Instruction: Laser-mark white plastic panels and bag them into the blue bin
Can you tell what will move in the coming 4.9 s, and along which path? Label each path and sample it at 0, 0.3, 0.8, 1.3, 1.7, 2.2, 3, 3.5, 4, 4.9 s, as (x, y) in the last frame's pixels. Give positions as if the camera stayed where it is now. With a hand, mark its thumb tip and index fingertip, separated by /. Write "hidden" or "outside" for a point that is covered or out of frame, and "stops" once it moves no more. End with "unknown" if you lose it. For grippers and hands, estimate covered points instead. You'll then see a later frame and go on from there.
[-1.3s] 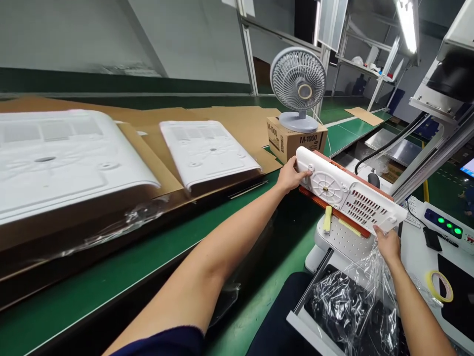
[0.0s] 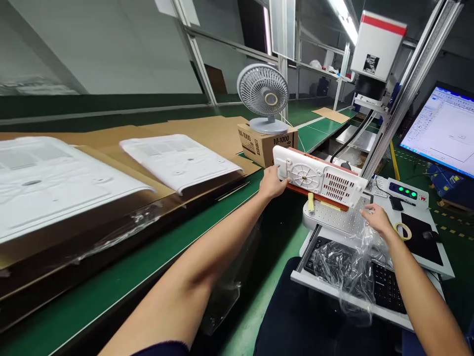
clear plastic bag: (352, 269) (387, 302) (412, 320) (436, 337) outside (434, 347) (395, 325) (390, 303) (369, 291) (388, 294)
left hand: (291, 180)/(282, 166) (323, 183)/(323, 166) (340, 184)/(345, 168) (340, 185)/(344, 169) (363, 238)/(365, 224) (384, 315)/(380, 285) outside/(405, 320) (371, 313)/(367, 305) (368, 270)/(361, 252) (387, 299)/(393, 279)
right hand: (361, 211)/(364, 208) (412, 245)/(408, 238) unknown

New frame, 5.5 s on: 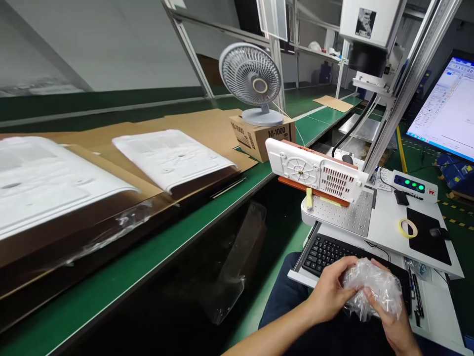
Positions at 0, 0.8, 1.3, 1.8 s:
clear plastic bag: (372, 289) (388, 269) (356, 199) (351, 195)
left hand: (363, 286)/(363, 265) (303, 220)/(301, 217) (281, 164)/(263, 151) (286, 161)/(274, 154)
right hand: (367, 290)/(374, 263) (378, 255)/(386, 250) (350, 195)/(361, 190) (347, 190)/(352, 190)

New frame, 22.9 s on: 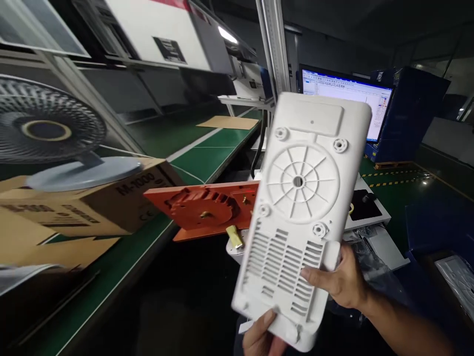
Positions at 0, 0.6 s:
white plastic vented panel: (298, 218) (332, 202)
right hand: (301, 277)/(305, 255) (382, 236)/(377, 242)

